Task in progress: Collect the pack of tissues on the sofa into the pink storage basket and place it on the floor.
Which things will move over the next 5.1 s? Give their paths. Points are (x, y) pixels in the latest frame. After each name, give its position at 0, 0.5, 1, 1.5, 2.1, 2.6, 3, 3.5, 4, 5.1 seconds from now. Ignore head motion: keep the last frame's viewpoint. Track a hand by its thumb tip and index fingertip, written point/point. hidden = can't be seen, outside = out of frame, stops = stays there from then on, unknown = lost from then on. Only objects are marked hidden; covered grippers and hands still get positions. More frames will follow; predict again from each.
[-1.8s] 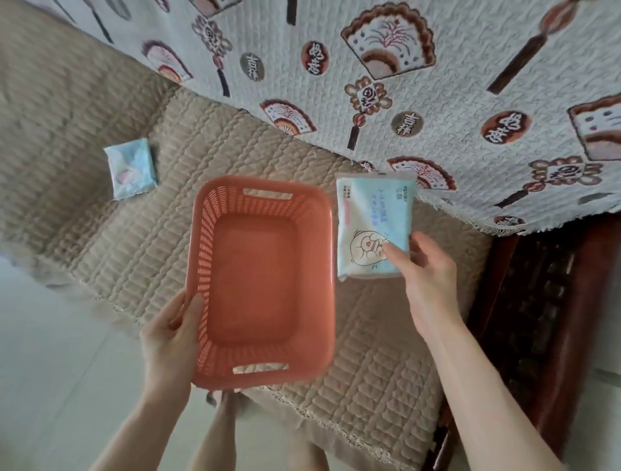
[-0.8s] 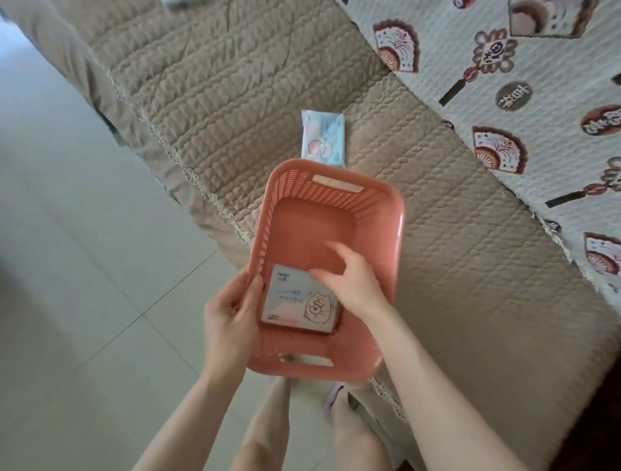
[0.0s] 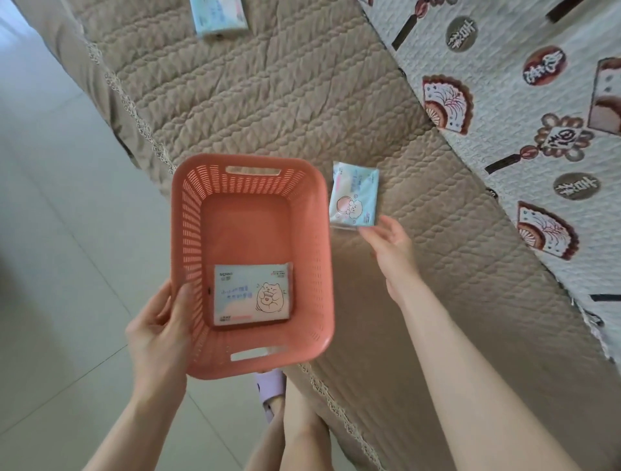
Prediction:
pink storage basket: (252, 262) (255, 231) (210, 216) (124, 158) (4, 91) outside outside outside outside outside
tissue pack with hamster print: (251, 293) (259, 255) (213, 246) (114, 195) hidden hidden hidden hidden hidden hidden
tissue pack with puppy and heart: (354, 195) (351, 197) (350, 147) (170, 141) (91, 180) outside outside outside outside outside
tissue pack with fluffy dog: (218, 12) (218, 12) (218, 12) (218, 12) (218, 12) (218, 12) (218, 12) (221, 9) (221, 20) outside
left hand: (189, 283)/(197, 273) (194, 249)/(197, 236) (142, 239)/(149, 225) (63, 185)/(65, 172) outside outside outside outside outside outside
right hand: (357, 227)/(370, 213) (357, 214)/(362, 202) (361, 170)/(364, 151) (201, 139)/(180, 105) (96, 156)/(81, 142) outside outside outside (218, 10)/(224, 10) outside

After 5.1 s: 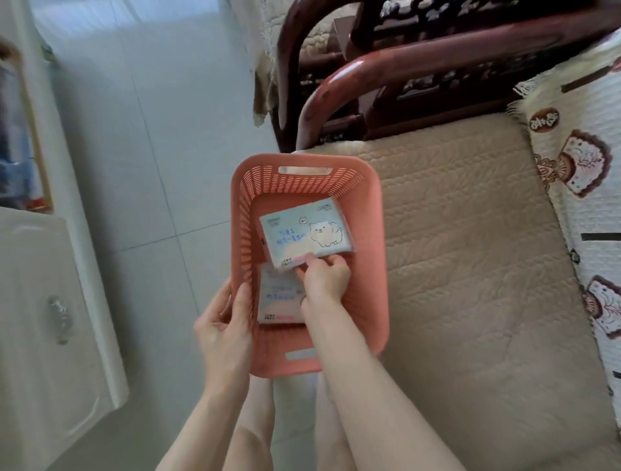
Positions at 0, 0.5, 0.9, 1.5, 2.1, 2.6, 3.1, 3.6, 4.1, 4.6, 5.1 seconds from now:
pink storage basket: (309, 262) (224, 209) (183, 140) outside outside outside outside outside outside outside outside
tissue pack with puppy and heart: (294, 294) (208, 241) (181, 172) (164, 5) outside outside outside outside outside hidden hidden
tissue pack with fluffy dog: (306, 232) (212, 177) (174, 112) outside outside outside outside outside outside outside outside
left hand: (244, 284)/(251, 270) (161, 234)/(167, 216) (122, 164)/(128, 148) outside outside outside outside outside outside outside outside
right hand: (305, 255)/(310, 252) (230, 209)/(236, 210) (217, 123)/(235, 116) outside outside outside outside/(352, 3) outside outside outside outside

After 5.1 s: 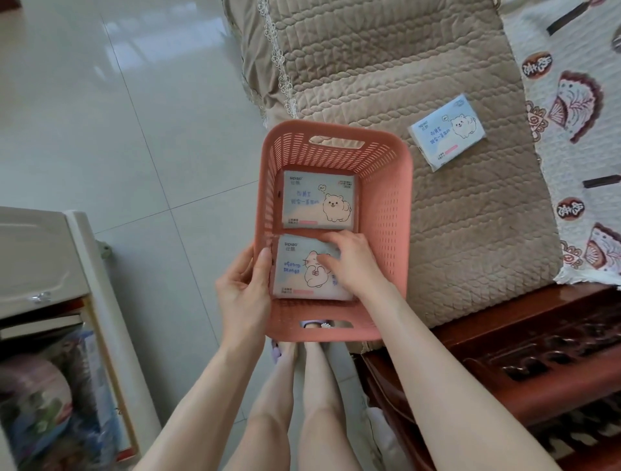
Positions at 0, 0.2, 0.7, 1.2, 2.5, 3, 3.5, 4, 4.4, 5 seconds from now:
pink storage basket: (332, 231) (326, 227) (318, 166) (351, 97) (289, 1) outside outside outside outside outside
tissue pack with fluffy dog: (318, 200) (314, 198) (310, 135) (350, 64) outside outside hidden hidden hidden hidden
tissue pack with cat print: (312, 268) (308, 268) (306, 205) (340, 131) (283, 26) outside outside outside outside outside
tissue pack with fluffy dog: (446, 132) (446, 132) (446, 132) (446, 132) outside outside outside outside outside outside
left hand: (267, 249)/(275, 233) (262, 241)/(275, 228) (256, 179)/(268, 169) (295, 100)/(310, 89) (231, 1)/outside outside outside outside outside outside
right hand: (319, 254)/(321, 235) (317, 252)/(316, 234) (392, 146)/(404, 131) (437, 138)/(447, 141) (402, 11)/(412, 4) outside outside outside outside outside

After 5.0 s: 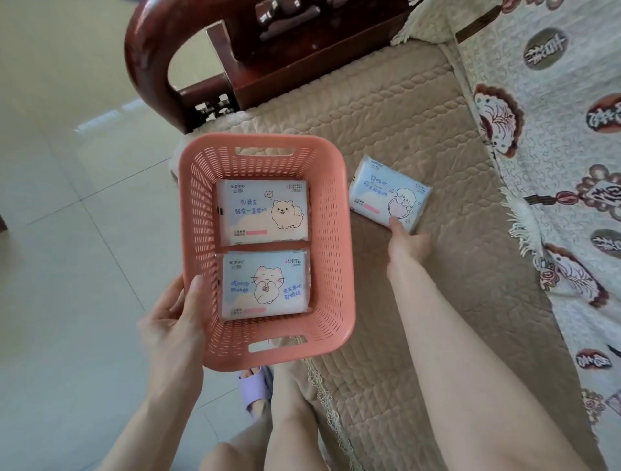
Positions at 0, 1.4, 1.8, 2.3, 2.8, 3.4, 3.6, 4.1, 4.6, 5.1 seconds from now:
pink storage basket: (267, 251) (34, 337) outside outside outside outside outside outside outside outside
tissue pack with cat print: (265, 284) (46, 373) outside outside outside outside outside outside outside outside
tissue pack with fluffy dog: (263, 211) outside outside hidden hidden hidden hidden hidden hidden hidden
tissue pack with puppy and heart: (389, 194) (151, 176) outside outside outside outside outside outside outside outside
left hand: (200, 275)/(210, 264) outside outside outside outside outside outside outside outside outside
right hand: (391, 216)/(406, 230) (143, 218)/(153, 219) outside outside outside outside outside outside outside outside

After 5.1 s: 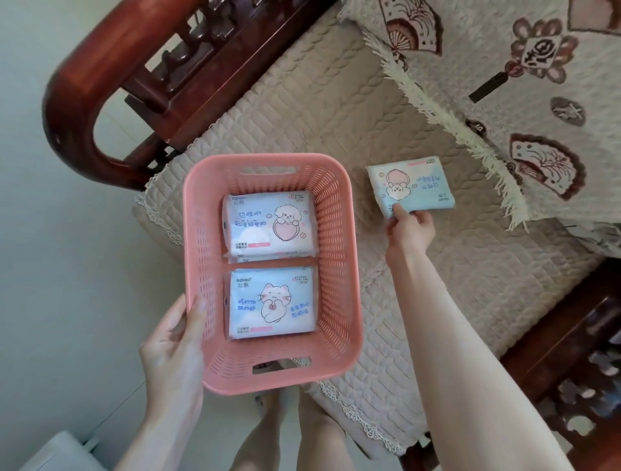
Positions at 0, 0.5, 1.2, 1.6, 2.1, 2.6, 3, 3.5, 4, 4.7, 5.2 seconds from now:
pink storage basket: (273, 271) (248, 293) (187, 355) (172, 378) (165, 396) (165, 406) (189, 369) (193, 354) outside outside outside
tissue pack with cat print: (273, 302) (244, 328) (162, 400) hidden hidden hidden hidden hidden hidden hidden hidden
tissue pack with puppy and heart: (270, 224) (241, 248) (175, 311) (162, 331) (159, 351) (168, 356) (213, 339) (239, 386) outside outside outside
tissue pack with puppy and heart: (410, 186) (364, 173) (211, 366) (202, 365) (147, 427) (148, 423) (165, 378) (156, 339) (359, 459) outside outside
left hand: (201, 298)/(208, 282) (175, 317)/(177, 308) (114, 371)/(111, 372) (96, 391)/(98, 389) (90, 395)/(90, 400) (73, 407)/(76, 399) (80, 383)/(37, 334) (92, 396)/(72, 391) outside outside outside
right hand: (393, 208)/(403, 205) (361, 226)/(368, 216) (237, 357)/(222, 350) (230, 342)/(205, 324) (184, 351)/(197, 301) (217, 305)/(218, 272) (254, 319)/(256, 300) (308, 396)/(311, 371) outside outside outside

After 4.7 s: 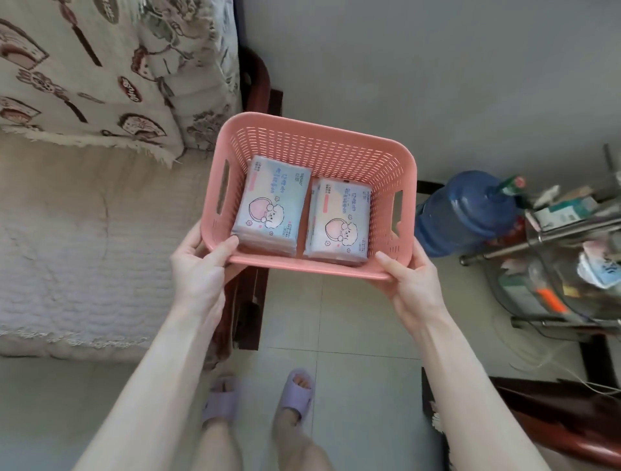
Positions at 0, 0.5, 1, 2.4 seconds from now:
pink storage basket: (310, 197) (350, 175) (329, 170) (313, 178)
tissue pack with puppy and heart: (339, 220) (370, 191) (344, 177) (322, 184)
tissue pack with puppy and heart: (273, 204) (325, 177) (312, 170) (300, 179)
left hand: (238, 237)/(227, 213) (300, 198)/(293, 182) (295, 184)/(290, 178) (293, 192)/(289, 191)
right hand: (374, 255)/(387, 226) (392, 220)/(402, 198) (361, 198)/(365, 185) (333, 197)/(337, 188)

